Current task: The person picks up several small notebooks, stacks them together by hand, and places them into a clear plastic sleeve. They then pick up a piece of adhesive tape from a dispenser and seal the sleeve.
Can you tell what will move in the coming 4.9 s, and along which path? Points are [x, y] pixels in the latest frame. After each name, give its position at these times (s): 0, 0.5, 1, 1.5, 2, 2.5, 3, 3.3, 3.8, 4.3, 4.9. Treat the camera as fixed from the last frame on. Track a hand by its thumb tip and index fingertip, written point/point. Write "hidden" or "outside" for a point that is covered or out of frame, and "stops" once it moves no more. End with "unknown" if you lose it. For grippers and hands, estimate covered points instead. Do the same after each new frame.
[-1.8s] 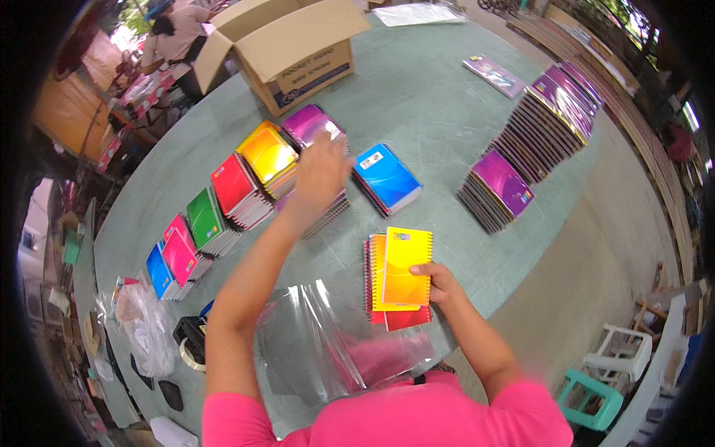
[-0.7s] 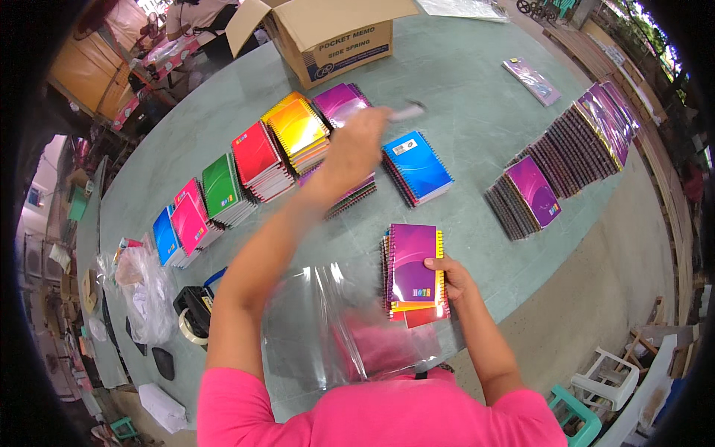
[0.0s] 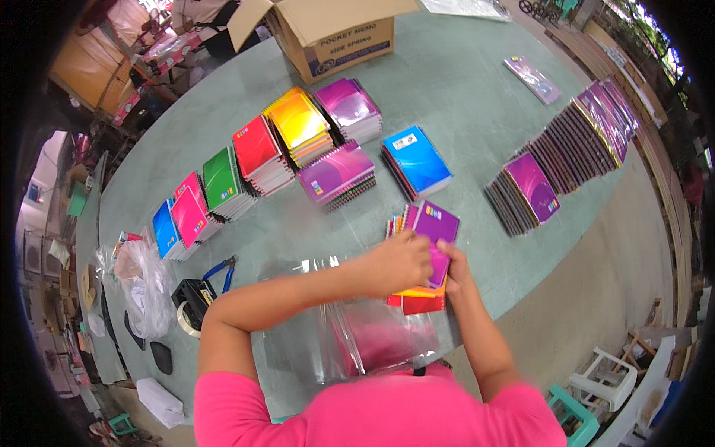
stack of multicolored spiral notebooks: [420, 264] [417, 273] [389, 314] [317, 331] [329, 341] [343, 332] [344, 315] [339, 314] stops
purple spiral notebook: [432, 241] [424, 261] hidden hidden hidden hidden hidden hidden hidden hidden hidden
purple spiral notebook: [347, 103] [339, 100] [379, 313] hidden hidden hidden hidden hidden hidden hidden hidden
left hand: [417, 268]/[423, 255] [350, 130]/[355, 120] [365, 338]/[391, 322] [334, 350]/[295, 318] [341, 356]/[305, 324] [358, 355]/[323, 327] [347, 338]/[341, 319] [343, 337]/[330, 320] [329, 335]/[324, 331] [424, 333]/[414, 335] [420, 335]/[412, 335]
right hand: [440, 242]/[418, 237] [437, 263]/[420, 252] [390, 286]/[371, 284] [326, 357]/[322, 305] [330, 365]/[336, 312] [354, 355]/[345, 310] [349, 322]/[364, 318] [342, 319]/[365, 319] [341, 319]/[369, 309] [415, 278]/[425, 285] [437, 302]/[438, 312]

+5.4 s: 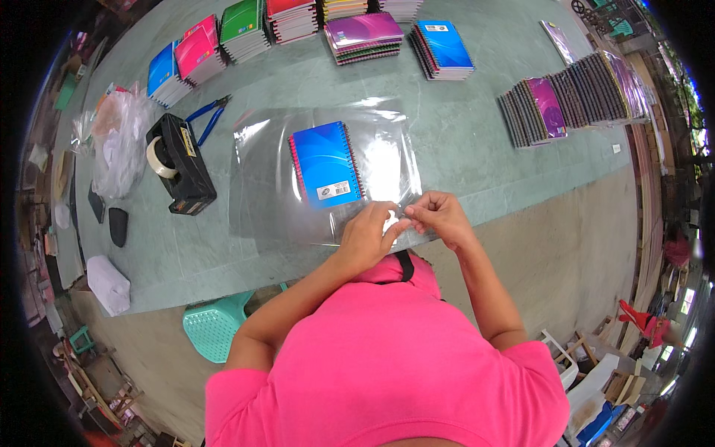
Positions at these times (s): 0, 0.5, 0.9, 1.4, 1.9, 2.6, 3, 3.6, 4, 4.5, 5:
stack of multicolored spiral notebooks: [326, 165] [326, 165] [326, 165] [325, 168] [311, 163] [330, 165] [323, 169] [324, 181] [300, 171] [309, 156] [304, 152]
clear plastic sleeve: [328, 175] [334, 176] [334, 170] [318, 170] [307, 170] [316, 177] [316, 176] [318, 184] [289, 173] [302, 155] [297, 148]
left hand: [397, 219]/[392, 215] [380, 217]/[377, 215] [371, 232]/[380, 206] [324, 139]/[312, 124] [316, 98]/[324, 83] [275, 173]/[277, 173] [302, 182]/[297, 186] [318, 187]/[312, 175] [306, 167]/[304, 154] [299, 172]/[296, 158] [289, 110]/[289, 99]
right hand: [408, 204]/[412, 214] [424, 198]/[428, 201] [382, 162]/[382, 164] [328, 195]/[338, 189] [310, 193]/[315, 179] [330, 197]/[325, 150] [330, 204]/[322, 151] [279, 155]/[294, 148] [297, 167]/[270, 144] [310, 162]/[290, 144] [290, 157]/[295, 147]

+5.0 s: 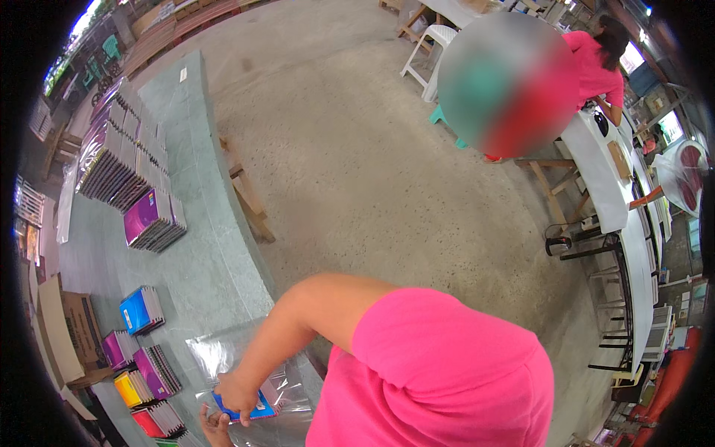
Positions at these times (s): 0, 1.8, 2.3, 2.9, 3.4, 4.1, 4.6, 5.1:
left hand: [220, 416]/[213, 413] [232, 410]/[229, 406] [234, 411]/[227, 409] [233, 411]/[226, 408] [230, 402]/[218, 403] [193, 391]/[184, 389] [207, 362]/[201, 363] [209, 359]/[204, 360]
right hand: [253, 413]/[246, 408] [260, 402]/[242, 407] [260, 401]/[242, 407] [259, 403]/[244, 410] [253, 410]/[242, 409] [259, 406]/[238, 403] stops

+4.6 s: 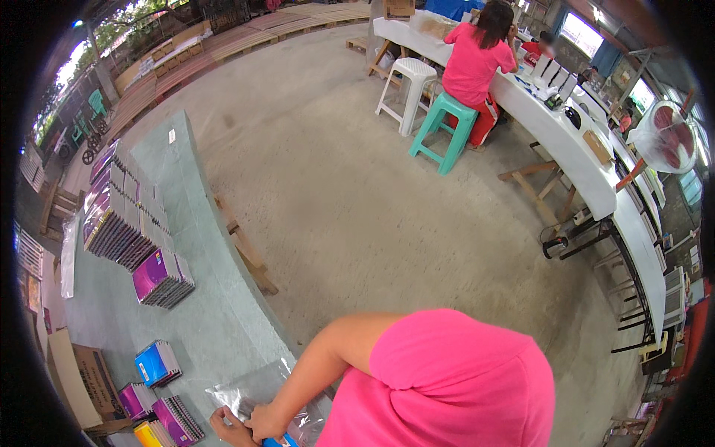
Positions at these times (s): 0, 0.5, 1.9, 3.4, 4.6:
stack of multicolored spiral notebooks: [275, 436] [275, 438] [266, 432] outside outside
clear plastic sleeve: [277, 432] [278, 434] [272, 431] outside outside
left hand: [227, 411]/[222, 412] [228, 407]/[223, 410] outside [270, 446]/outside outside
right hand: [285, 445]/[262, 445] [285, 445]/[263, 445] [281, 425]/[246, 429] outside/[233, 443] [266, 435]/outside

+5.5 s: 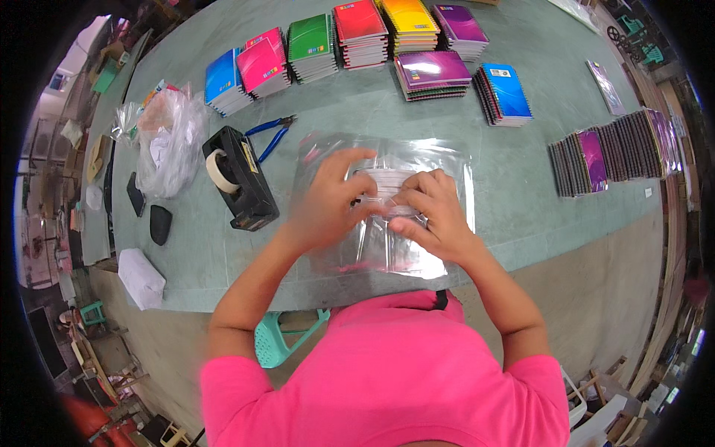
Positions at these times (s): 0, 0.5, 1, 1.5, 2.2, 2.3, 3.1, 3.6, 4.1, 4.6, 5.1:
piece of clear tape: hidden hidden hidden [259, 226] [385, 208] [383, 213] hidden hidden hidden hidden hidden
left hand: [374, 213]/[374, 183] [385, 205]/[386, 186] [291, 201]/[279, 191] [251, 224]/[258, 237] [387, 206]/[373, 217] [383, 211]/[368, 223] [383, 197]/[381, 188] [393, 233]/[392, 197] [363, 240]/[381, 231] [371, 191]/[373, 183] [353, 191]/[354, 160]
right hand: [398, 219]/[399, 202] [406, 196]/[403, 177] [398, 211]/[400, 206] [399, 203]/[401, 201] [394, 218]/[395, 186] [391, 208]/[393, 173] [391, 206]/[391, 172] [414, 223]/[431, 179] [411, 221]/[397, 198] [404, 226]/[388, 212] [406, 224]/[394, 211]

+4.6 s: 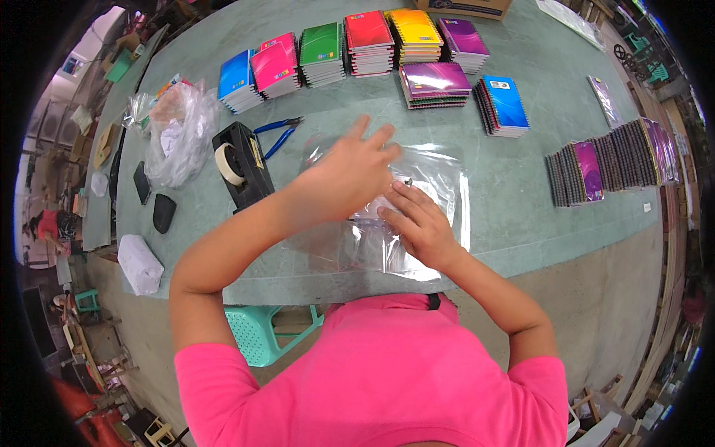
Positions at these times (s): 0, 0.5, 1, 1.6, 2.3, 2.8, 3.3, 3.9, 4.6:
stack of multicolored spiral notebooks: [382, 198] [380, 196] [377, 195] [378, 201] [372, 202] [374, 203] [376, 199] [474, 207] [605, 172]
clear plastic sleeve: [382, 200] [380, 198] [377, 198] [378, 202] [372, 205] [374, 206] [377, 203] [474, 207] [605, 172]
piece of clear tape: hidden hidden hidden hidden [237, 190] [250, 235] [376, 211] hidden hidden
left hand: [367, 188]/[369, 181] [349, 186]/[351, 157] [378, 207]/[365, 160] [371, 217]/[373, 200] [235, 184]/[236, 191] [255, 230]/[254, 235] [376, 210]/[365, 218] [452, 219]/[475, 177] [565, 181]/[579, 161]
right hand: [398, 225]/[383, 210] [399, 223]/[388, 209] [388, 216]/[394, 204] [392, 209]/[384, 190] [382, 214]/[381, 209] [383, 211]/[376, 181] [384, 219]/[375, 182] [495, 166]/[471, 173] [592, 183]/[622, 192]

